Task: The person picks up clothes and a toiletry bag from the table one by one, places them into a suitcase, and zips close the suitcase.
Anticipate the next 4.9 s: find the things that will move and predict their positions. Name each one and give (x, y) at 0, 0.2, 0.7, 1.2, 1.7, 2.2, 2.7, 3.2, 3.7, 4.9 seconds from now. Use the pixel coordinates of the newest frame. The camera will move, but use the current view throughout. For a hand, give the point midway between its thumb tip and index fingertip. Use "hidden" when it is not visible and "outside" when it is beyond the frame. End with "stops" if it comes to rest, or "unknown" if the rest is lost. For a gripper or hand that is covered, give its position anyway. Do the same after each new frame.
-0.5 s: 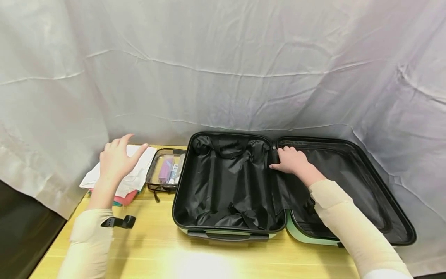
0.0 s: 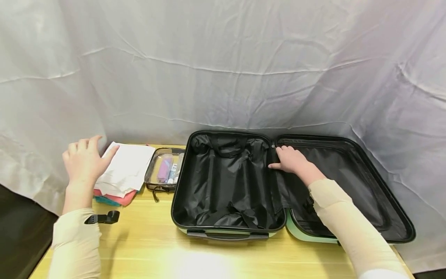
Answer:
folded white garment: (122, 169) (122, 169) (122, 169) (122, 169) (122, 169) (122, 169) (119, 169) (120, 170) (119, 167) (125, 144)
left hand: (110, 142) (107, 141) (108, 146) (112, 155) (113, 155) (114, 157) (122, 157) (122, 159) (117, 155) (122, 133)

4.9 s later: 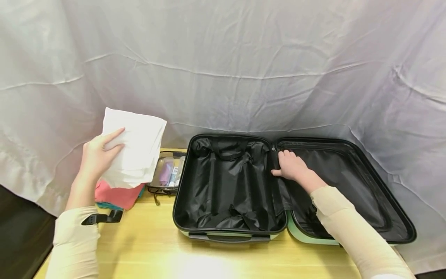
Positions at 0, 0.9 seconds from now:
folded white garment: (132, 146) (167, 135)
left hand: (125, 136) (160, 124)

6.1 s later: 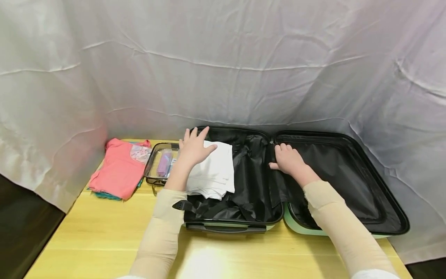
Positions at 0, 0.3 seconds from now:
left hand: (214, 135) (205, 129)

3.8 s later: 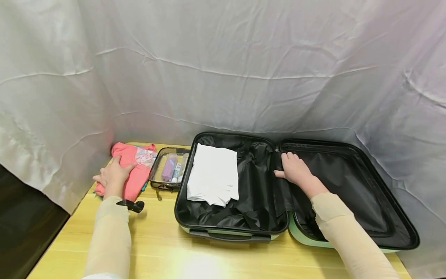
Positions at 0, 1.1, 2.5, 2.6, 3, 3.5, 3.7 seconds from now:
folded pink garment with patterned patch: (131, 171) (129, 171) (129, 157) (131, 155) (142, 147) (158, 144) (167, 146)
left hand: (129, 157) (129, 156) (126, 137) (127, 135) (135, 127) (152, 122) (158, 121)

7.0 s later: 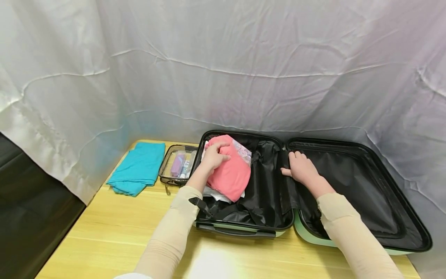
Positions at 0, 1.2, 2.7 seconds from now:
left hand: (230, 151) (230, 154) (228, 139)

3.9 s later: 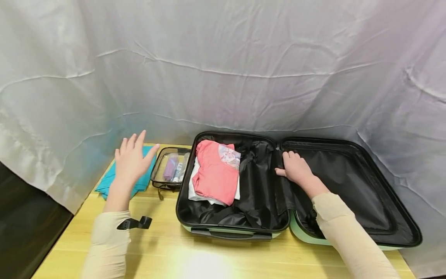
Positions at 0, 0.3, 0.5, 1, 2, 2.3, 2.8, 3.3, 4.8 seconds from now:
folded teal garment: (137, 181) (137, 181) (137, 181) (137, 181) (132, 171) (132, 172) (132, 172) (132, 171) (151, 148)
left hand: (152, 137) (136, 143) (130, 147) (122, 156) (125, 168) (125, 168) (125, 167) (127, 165) (143, 138)

